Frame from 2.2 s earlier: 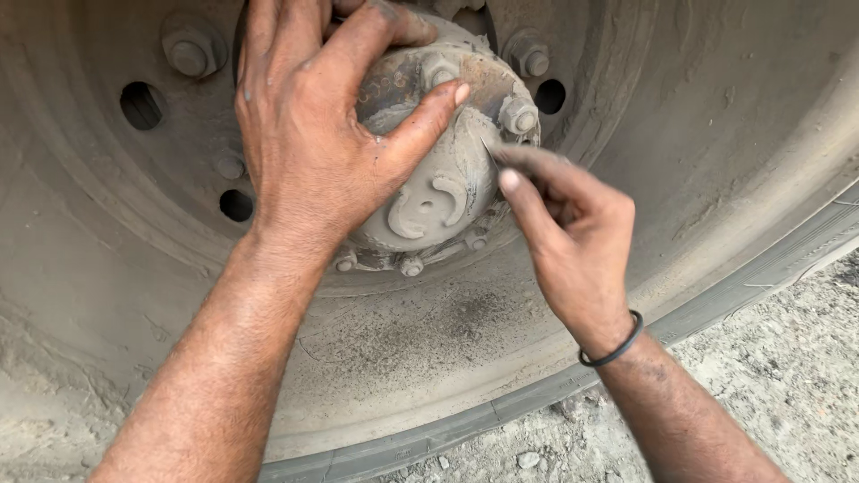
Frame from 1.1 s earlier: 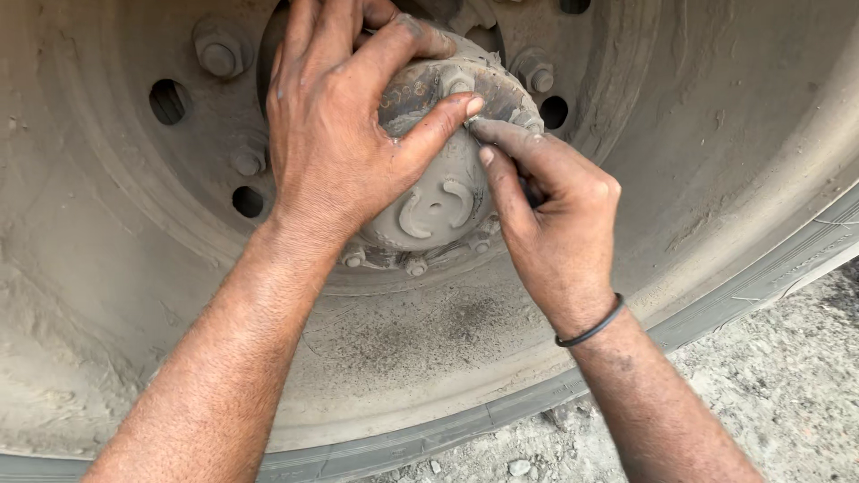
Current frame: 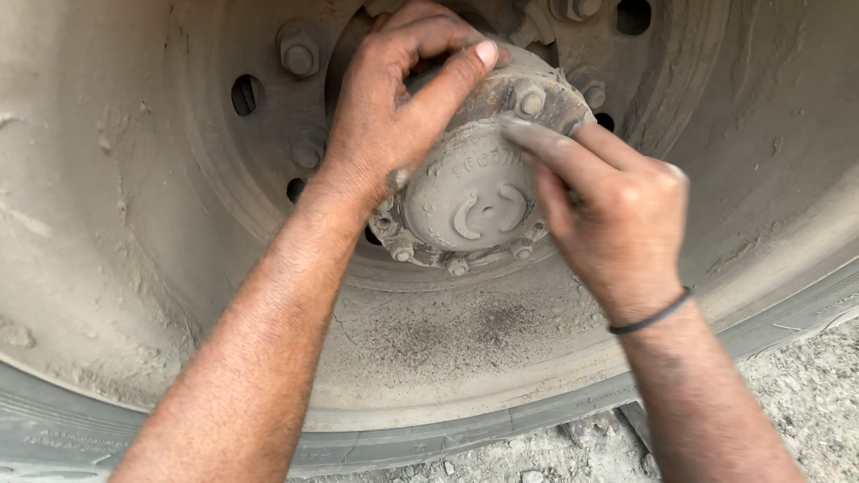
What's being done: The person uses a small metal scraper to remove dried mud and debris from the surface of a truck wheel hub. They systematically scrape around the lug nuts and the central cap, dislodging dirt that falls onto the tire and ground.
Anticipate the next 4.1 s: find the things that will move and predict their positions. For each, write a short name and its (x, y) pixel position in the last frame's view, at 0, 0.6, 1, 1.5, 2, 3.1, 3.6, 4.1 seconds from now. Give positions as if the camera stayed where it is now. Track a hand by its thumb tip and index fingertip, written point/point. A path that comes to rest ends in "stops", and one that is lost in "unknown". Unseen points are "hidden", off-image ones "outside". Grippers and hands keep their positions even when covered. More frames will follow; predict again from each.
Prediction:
small flat metal scraper: (523, 138) (550, 140) (561, 132) (548, 122) (499, 132) hidden (494, 143) (474, 177)
left hand: (489, 58)/(487, 60) (479, 58)/(480, 66) (469, 29)/(487, 47) (467, 33)/(485, 50) (474, 38)/(478, 53) (463, 35)/(477, 57) stops
right hand: (527, 150)/(523, 129) (562, 154)/(558, 130) (582, 149)/(566, 120) (580, 145)/(572, 125) (525, 129)/(517, 133) (440, 177)/(434, 181) (502, 163)/(485, 147) (503, 194)/(486, 174)

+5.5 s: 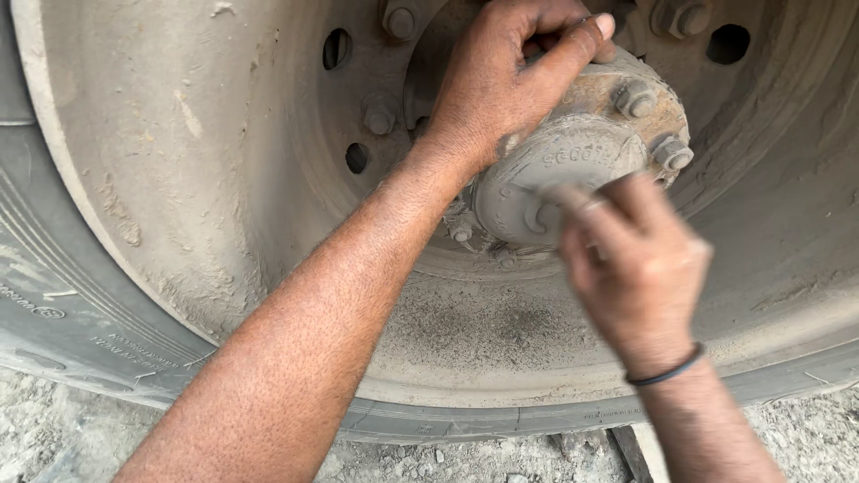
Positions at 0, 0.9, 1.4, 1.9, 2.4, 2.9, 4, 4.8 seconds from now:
small flat metal scraper: (548, 197) (641, 164) (658, 190) (649, 199) (595, 193) (631, 205) (574, 245) (585, 244)
left hand: (609, 29)/(605, 49) (608, 24)/(604, 39) (622, 23)/(615, 50) (616, 24)/(613, 48) (617, 33)/(607, 56) (619, 29)/(604, 40) (603, 32)/(582, 38) (587, 21)/(557, 53)
right hand: (576, 203)/(565, 189) (662, 179)/(666, 163) (662, 195)/(663, 183) (660, 212)/(662, 196) (611, 190)/(609, 166) (643, 217)/(634, 195) (585, 263)/(584, 233) (606, 276)/(597, 246)

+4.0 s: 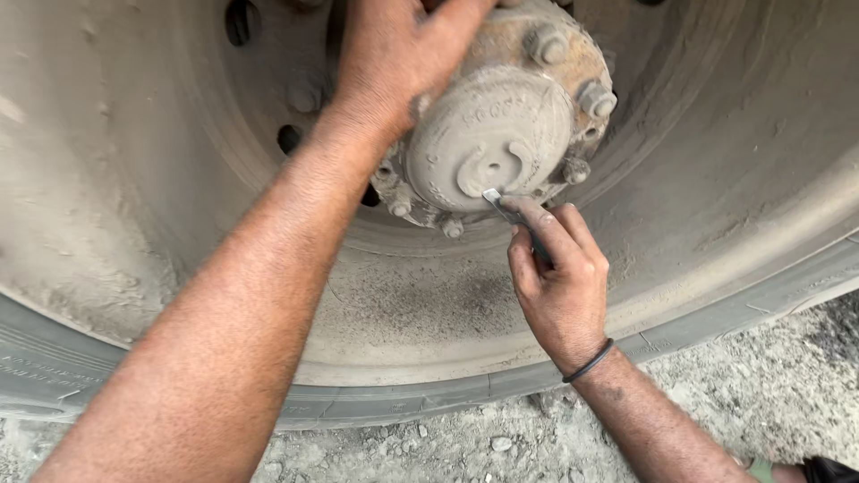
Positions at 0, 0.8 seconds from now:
left hand: outside/(479, 2) outside/(460, 21)
right hand: (529, 233)/(522, 203) (554, 243)/(539, 214)

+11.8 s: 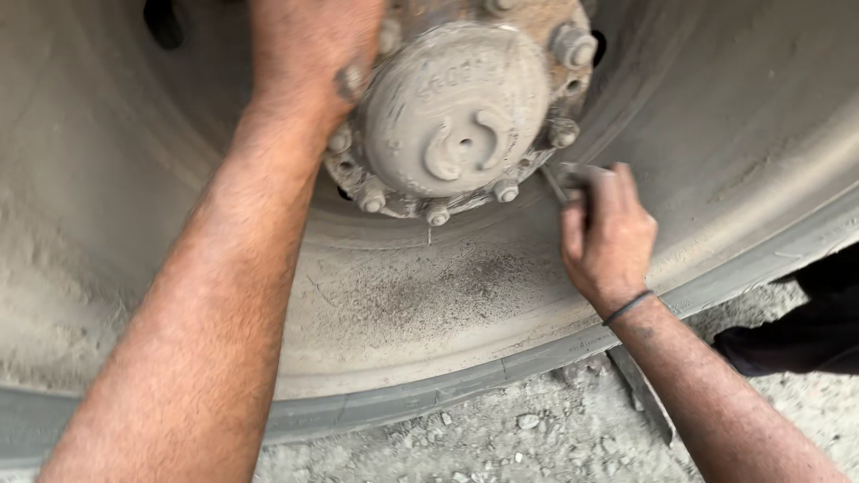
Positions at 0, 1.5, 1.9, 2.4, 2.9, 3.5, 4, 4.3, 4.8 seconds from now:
small flat metal scraper: (569, 185) (592, 133) (578, 142) (547, 183) (545, 183) (528, 188) (536, 181) (546, 180) (554, 172)
left hand: outside/(369, 6) outside outside outside outside/(358, 3) outside outside outside outside
right hand: (585, 191)/(582, 180) (604, 146)/(598, 142) (598, 151)/(597, 154) (559, 183)/(564, 173) (553, 183)/(547, 175) (542, 183)/(541, 175) (542, 181)/(543, 171) (552, 174)/(553, 170) (547, 178)/(551, 177)

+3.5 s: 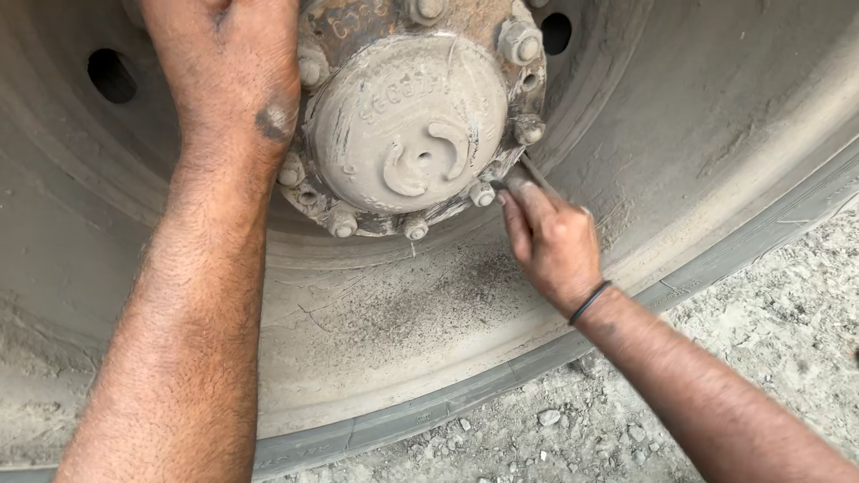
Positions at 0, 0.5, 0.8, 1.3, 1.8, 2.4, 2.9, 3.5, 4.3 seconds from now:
small flat metal scraper: (502, 188) (510, 179) (521, 177) (529, 166) (534, 168) (512, 159) (479, 170) (340, 161) hidden
left hand: outside/(279, 26) outside/(276, 22) outside/(282, 2) outside outside outside outside outside (165, 47)/(218, 139)
right hand: (515, 181)/(515, 172) (517, 179)/(517, 167) (525, 170)/(527, 166) (523, 174)/(527, 172) (538, 174)/(538, 175) (520, 163)/(514, 149) (482, 189)/(476, 179) (350, 148)/(345, 127) outside

